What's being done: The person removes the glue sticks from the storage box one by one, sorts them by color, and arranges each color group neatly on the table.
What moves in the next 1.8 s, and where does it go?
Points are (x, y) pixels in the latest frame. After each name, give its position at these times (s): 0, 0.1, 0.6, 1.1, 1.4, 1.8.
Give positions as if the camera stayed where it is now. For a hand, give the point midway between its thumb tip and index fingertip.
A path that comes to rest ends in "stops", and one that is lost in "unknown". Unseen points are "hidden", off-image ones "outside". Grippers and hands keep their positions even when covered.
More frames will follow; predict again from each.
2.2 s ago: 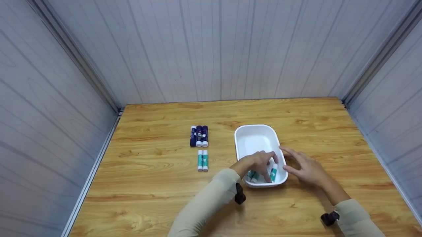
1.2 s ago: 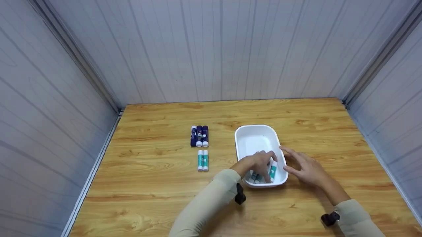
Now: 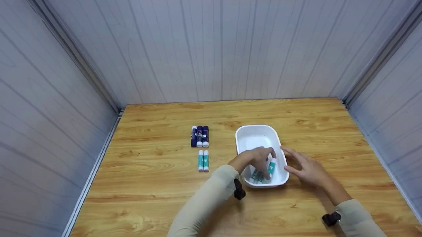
green and white glue stick: (272, 168) (272, 166) (269, 164) (264, 161) (259, 156) (250, 152)
left hand: (271, 167) (271, 166) (268, 163) (263, 159) (258, 156) (248, 152)

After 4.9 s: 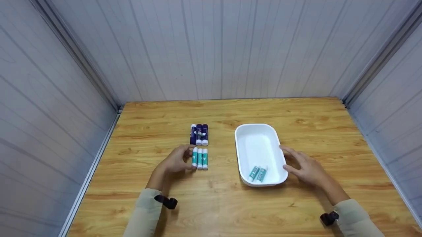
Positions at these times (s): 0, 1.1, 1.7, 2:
left hand: (194, 156) (193, 155) (204, 152) (214, 152)

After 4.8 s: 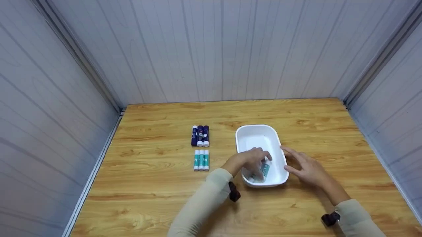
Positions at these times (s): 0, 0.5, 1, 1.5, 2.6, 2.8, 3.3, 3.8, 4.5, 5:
green and white glue stick: (266, 170) (268, 166) (273, 167) (273, 166) (272, 165) (272, 165) (272, 160) (270, 156) (262, 147) (249, 145)
left hand: (266, 168) (269, 163) (267, 164) (270, 165) (270, 165) (270, 164) (271, 159) (269, 155) (261, 146) (248, 144)

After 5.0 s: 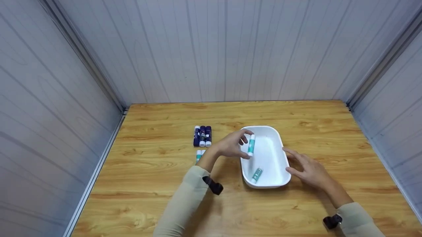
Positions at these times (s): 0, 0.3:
green and white glue stick: (251, 145) (242, 145)
left hand: (250, 145) (241, 144)

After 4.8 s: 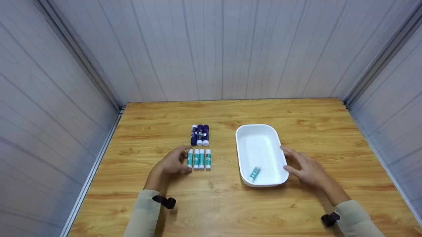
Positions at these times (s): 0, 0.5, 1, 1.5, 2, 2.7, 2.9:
left hand: (190, 156) (191, 157) (193, 157) (192, 157) (192, 154) (206, 149) (213, 148)

